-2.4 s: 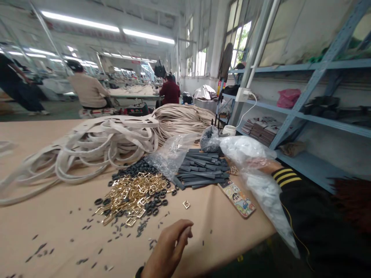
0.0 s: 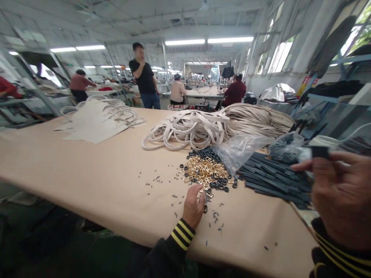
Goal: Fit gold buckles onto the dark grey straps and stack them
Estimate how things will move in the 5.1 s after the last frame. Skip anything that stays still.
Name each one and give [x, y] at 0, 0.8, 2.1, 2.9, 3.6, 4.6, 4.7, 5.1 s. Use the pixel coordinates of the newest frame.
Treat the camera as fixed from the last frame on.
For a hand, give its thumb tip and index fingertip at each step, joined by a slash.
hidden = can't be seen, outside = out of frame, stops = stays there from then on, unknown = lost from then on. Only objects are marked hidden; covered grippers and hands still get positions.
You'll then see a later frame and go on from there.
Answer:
dark grey strap: [320, 154] [214, 204] [218, 201] [216, 201] [214, 205] [212, 198] [213, 196] [219, 201]
left hand: [203, 193]/[205, 188] [199, 188]/[199, 194] [201, 191]/[199, 190] [205, 196]/[205, 193] [206, 200]/[209, 200] [199, 195]/[200, 194] [190, 193]/[193, 187] [208, 209]/[210, 209]
right hand: [308, 162]/[301, 155] [211, 199]/[208, 203] [215, 199]/[216, 206] [210, 197]/[209, 198] [212, 205]/[211, 202] [212, 199]/[212, 199] [212, 197]/[212, 198] [213, 194]/[212, 196]

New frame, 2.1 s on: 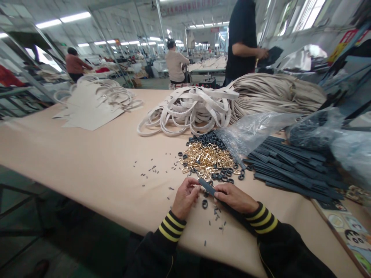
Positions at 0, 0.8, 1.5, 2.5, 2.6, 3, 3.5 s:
dark grey strap: [219, 198] [217, 198] [214, 202] [212, 195] [213, 193] [220, 198] [209, 195]
black keeper loop: [205, 204] [205, 204] [205, 204] [205, 204] [205, 204] [205, 202] [197, 191]
left hand: [199, 186]/[198, 184] [204, 191]/[204, 189] [205, 196]/[209, 195] [197, 190]/[198, 190] [186, 188]/[190, 181] [208, 205]/[211, 205] [195, 190]/[193, 191]
right hand: [216, 195]/[217, 203] [210, 195]/[209, 194] [212, 202]/[210, 199] [212, 197]/[212, 197] [212, 194]/[212, 194] [213, 191]/[212, 192] [209, 195]/[213, 203]

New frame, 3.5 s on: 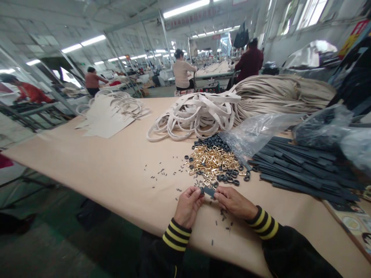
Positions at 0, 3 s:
left hand: [201, 190]/[199, 191] [207, 181]/[211, 181]
right hand: [214, 195]/[219, 203] [212, 190]/[209, 197]

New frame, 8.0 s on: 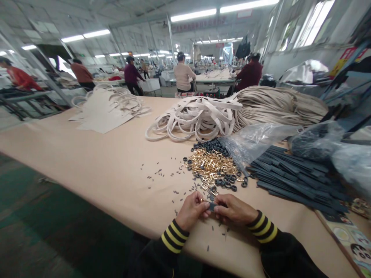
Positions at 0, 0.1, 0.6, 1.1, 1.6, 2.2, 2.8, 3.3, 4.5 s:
dark grey strap: [212, 206] [211, 207] [217, 208] [222, 204] [223, 205] [225, 203] [224, 213] [218, 217] [220, 211]
black keeper loop: [213, 189] [213, 189] [212, 190] [219, 204] [215, 205] hidden hidden hidden hidden
left hand: [210, 202]/[203, 202] [211, 205]/[207, 205] [211, 202]/[207, 206] [212, 201]/[208, 204] [214, 203]/[212, 206] [212, 203]/[215, 210] [217, 209]/[215, 210] [217, 210]/[213, 211] [216, 204]/[213, 206]
right hand: [215, 210]/[217, 213] [214, 211]/[216, 215] [216, 191]/[213, 191] [222, 205]/[218, 202] [216, 207]/[215, 205] [215, 209]/[213, 206] [234, 210]/[231, 205] [222, 218]/[227, 228] [220, 215]/[224, 225]

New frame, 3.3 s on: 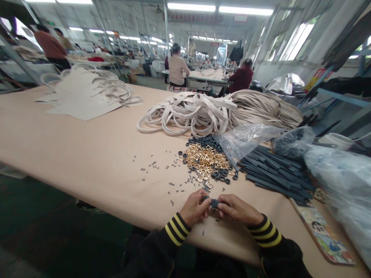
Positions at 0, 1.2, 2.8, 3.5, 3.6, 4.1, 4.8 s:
dark grey strap: [216, 204] [217, 198] [145, 157] stops
dark grey strap: hidden hidden [275, 184] [225, 210] [225, 211] [221, 183] [216, 197]
left hand: [213, 199]/[209, 200] [211, 194]/[208, 197] [145, 158]/[139, 156] [204, 183]/[203, 191] [204, 183]/[204, 191] [205, 181]/[206, 188] [209, 189]/[209, 193]
right hand: [217, 206]/[221, 215] [215, 203]/[219, 212] [263, 183]/[262, 179] [215, 198]/[215, 198] [216, 200]/[217, 200] [223, 181]/[224, 181] [212, 203]/[213, 201]

